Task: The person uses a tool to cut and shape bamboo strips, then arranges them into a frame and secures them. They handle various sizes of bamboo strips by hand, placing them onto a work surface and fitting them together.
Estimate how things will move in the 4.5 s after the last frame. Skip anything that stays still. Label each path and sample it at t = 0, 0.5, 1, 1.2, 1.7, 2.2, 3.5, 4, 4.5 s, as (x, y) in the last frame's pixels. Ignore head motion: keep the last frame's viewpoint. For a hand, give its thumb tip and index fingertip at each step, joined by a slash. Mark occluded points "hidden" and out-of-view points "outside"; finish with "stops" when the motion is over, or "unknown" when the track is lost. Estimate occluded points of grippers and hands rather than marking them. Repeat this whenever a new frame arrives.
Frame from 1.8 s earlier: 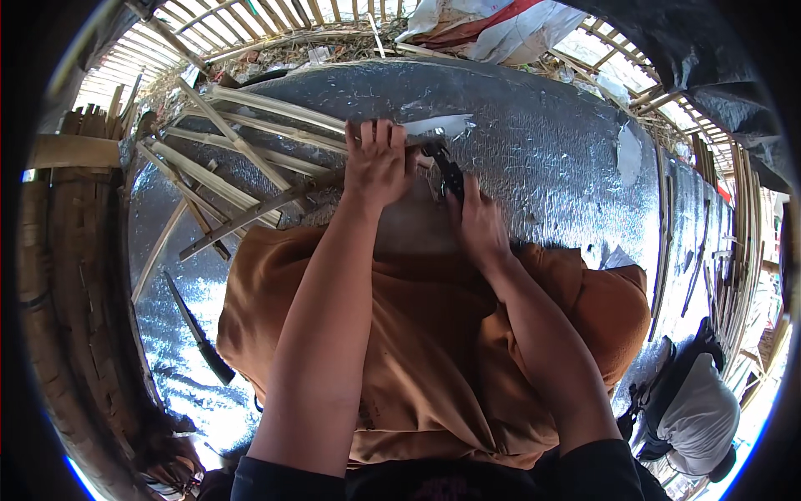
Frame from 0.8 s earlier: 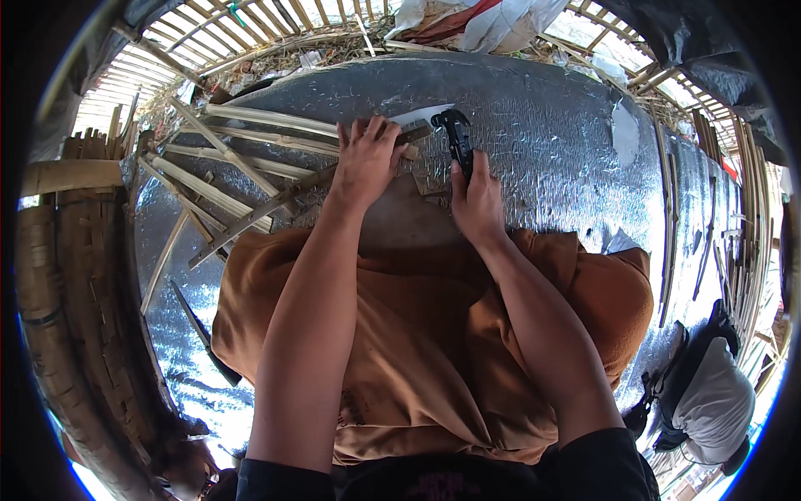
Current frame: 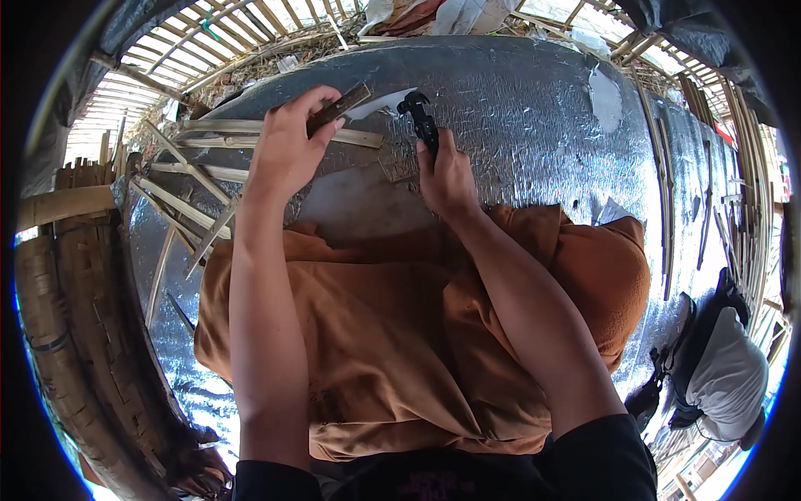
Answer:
dark bamboo strip with nails: (248, 190) (300, 124) (283, 96) (280, 92) (289, 99) (270, 95) (138, 180) (202, 106) (250, 198)
left hand: (337, 122)/(335, 100) (314, 121)/(309, 109) (287, 96)/(288, 98) (283, 95)/(283, 92) (297, 116)/(289, 94) (281, 108)/(278, 84) (137, 161)/(110, 114) (219, 104)/(203, 72) (350, 138)/(348, 116)

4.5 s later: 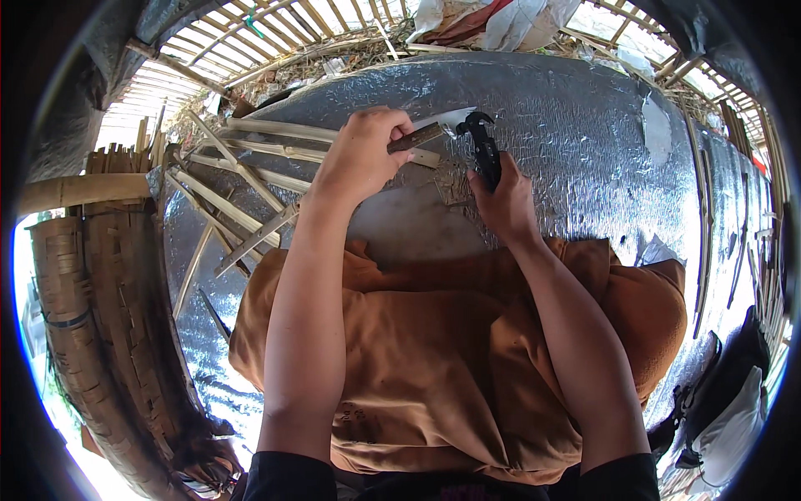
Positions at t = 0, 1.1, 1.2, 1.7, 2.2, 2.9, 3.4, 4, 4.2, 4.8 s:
black multi-tool hammer: (486, 153) (494, 149) (500, 158) (510, 168) stops
dark bamboo strip with nails: (300, 207) (312, 210) (314, 211) (302, 194) (296, 199) (346, 125) (327, 124) (330, 128) stops
long pale bamboo strip: (323, 134) (323, 134) (323, 134) (323, 134) (362, 92) (350, 64) (323, 60) (321, 65) (319, 69) (327, 85)
left hand: (409, 154)/(409, 131) (418, 182)/(417, 151) (409, 181)/(410, 150) (386, 151)/(385, 133) (389, 150)/(385, 132) (352, 137)/(350, 126) (326, 139)/(331, 122) (328, 145)/(333, 126) (326, 145)/(329, 123) (334, 148)/(347, 85)
right hand: (475, 173)/(494, 167) (492, 163)/(507, 164) (502, 165)/(515, 174) (451, 165)/(468, 145) (423, 175)/(435, 176) (377, 138)/(374, 152) (344, 140)/(343, 151) (343, 141)/(346, 156) (345, 142)/(347, 156) (351, 145)/(345, 152)

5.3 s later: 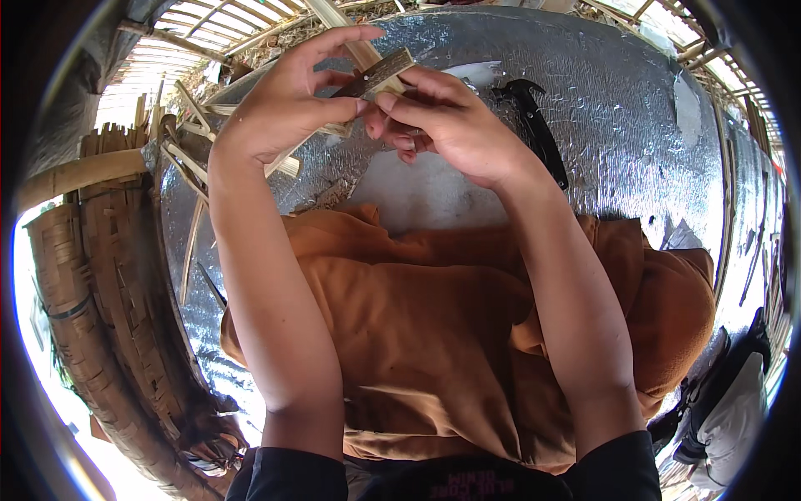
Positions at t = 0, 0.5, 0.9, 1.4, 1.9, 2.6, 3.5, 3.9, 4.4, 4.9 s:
black multi-tool hammer: (537, 129) (537, 129) (537, 129) (537, 129) (537, 129) (537, 129) (537, 120) (536, 131) (485, 150) (476, 151)
dark bamboo strip with nails: (284, 153) (307, 150) (314, 152) (337, 156) (355, 152) (302, 180) (310, 177) stops
long pale bamboo strip: (342, 28) (364, 35) (367, 39) (381, 50) (380, 56) (384, 59) (385, 54) (377, 48) (379, 51) (381, 54)
left hand: (364, 103)/(379, 35) (386, 104)/(403, 49) (390, 113)/(411, 56) (405, 103)/(392, 71) (426, 107)/(402, 81) (429, 126)/(414, 75) (419, 133)/(431, 86) (424, 136)/(435, 87) (429, 136)/(440, 87) (430, 132)/(438, 86)
right hand: (380, 96)/(370, 107) (397, 110)/(388, 111) (413, 84)/(399, 104) (431, 100)/(419, 107) (438, 112)/(428, 116) (439, 118)/(439, 120) (534, 148)/(565, 125) (530, 159)/(550, 139) (492, 172)/(505, 145) (483, 174)/(498, 155)

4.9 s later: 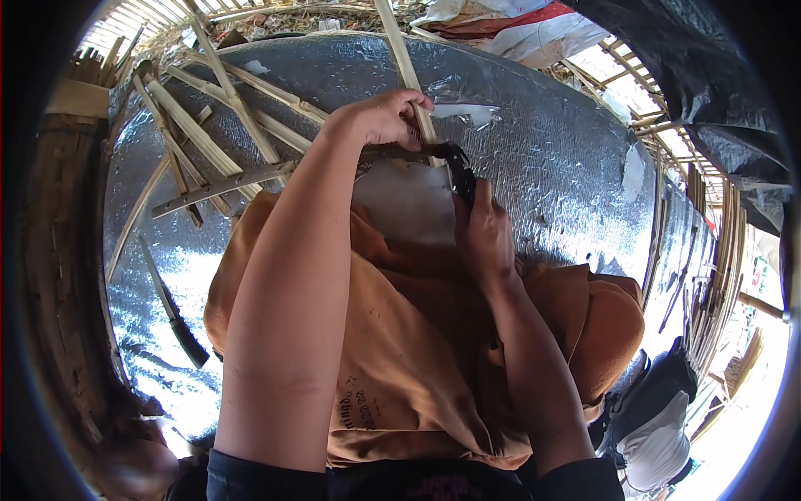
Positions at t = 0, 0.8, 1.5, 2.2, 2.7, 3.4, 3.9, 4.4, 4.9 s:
black multi-tool hammer: (463, 178) (488, 165) (485, 146) (486, 175) (463, 184) (461, 185) (472, 182) (461, 183) (484, 175)
left hand: (420, 151)/(435, 112) (436, 128)/(429, 111) (423, 103)/(409, 103) (422, 101)/(405, 95) stops
right hand: (463, 198)/(479, 185) (478, 183)/(495, 173) (456, 150)/(483, 164) (477, 198)/(495, 179) (459, 211)/(477, 188) (456, 207)/(473, 189) (457, 202)/(477, 184) (457, 205)/(476, 187) (471, 199)/(492, 177)

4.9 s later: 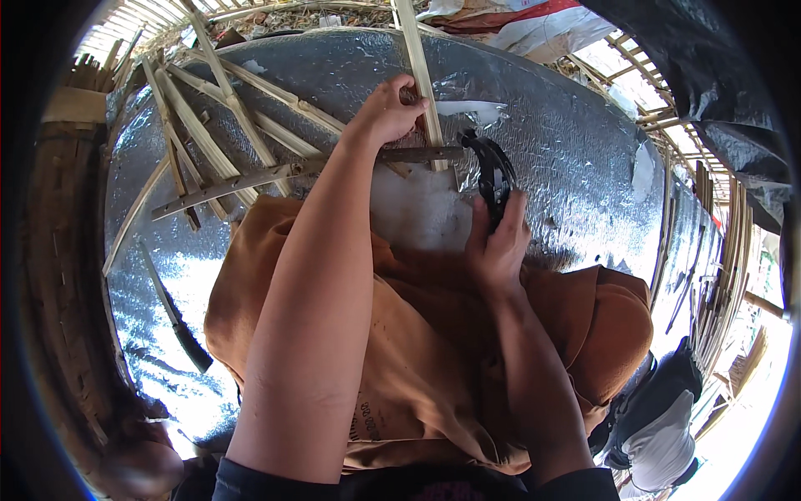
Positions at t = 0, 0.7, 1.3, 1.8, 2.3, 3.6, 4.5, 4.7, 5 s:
black multi-tool hammer: (493, 177) (467, 187) (477, 177) (477, 176) (473, 179) (493, 163) (466, 180) (478, 172) (469, 178)
left hand: (431, 101)/(414, 90) (430, 98)/(414, 85) (430, 102)/(415, 89) (430, 98)/(421, 91) (433, 102)/(420, 91) (431, 97)/(425, 109) (434, 99)/(423, 109) (434, 99)/(425, 107) (428, 101)/(417, 108)
right hand: (480, 202)/(502, 179) (464, 209)/(482, 192) (471, 201)/(486, 187) (473, 203)/(489, 186) (476, 206)/(493, 187) (484, 180)/(498, 176) (473, 202)/(493, 185) (476, 200)/(498, 185) (465, 205)/(483, 190)

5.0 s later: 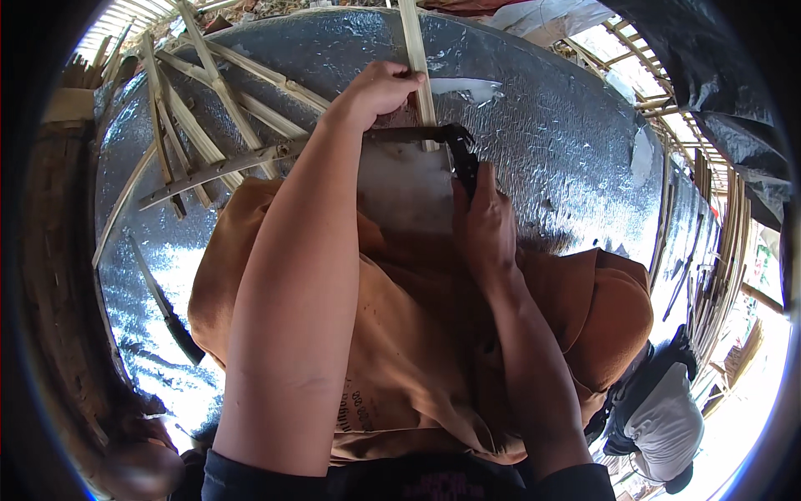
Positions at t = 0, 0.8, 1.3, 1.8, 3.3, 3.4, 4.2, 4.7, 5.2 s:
black multi-tool hammer: (464, 162) (479, 166) (516, 159) (472, 160) (480, 123) (485, 123) (505, 184) (501, 184) (402, 77)
dark bamboo strip with nails: (288, 149) (288, 149) (288, 149) (288, 149) (275, 149) (276, 146) (160, 125) (142, 197) (154, 194)
long pale bamboo strip: (417, 59) (415, 63) (419, 64) (419, 63) (410, 10) (415, 7) outside (197, 17) (181, 46)
left hand: (421, 83)/(410, 90) (426, 81)/(414, 86) (425, 80)/(413, 88) (424, 85)/(414, 89) (399, 145)/(429, 90) (398, 143)/(430, 88) (188, 118)/(171, 29) (227, 176)/(198, 88) (226, 207)/(203, 119)
right hand: (460, 189)/(479, 174) (467, 190)/(489, 171) (481, 178)/(501, 169) (463, 183)/(483, 177) (449, 131)/(458, 131) (455, 131)/(462, 131) (484, 189)/(487, 189) (481, 192)/(485, 194) (350, 168)/(387, 36)

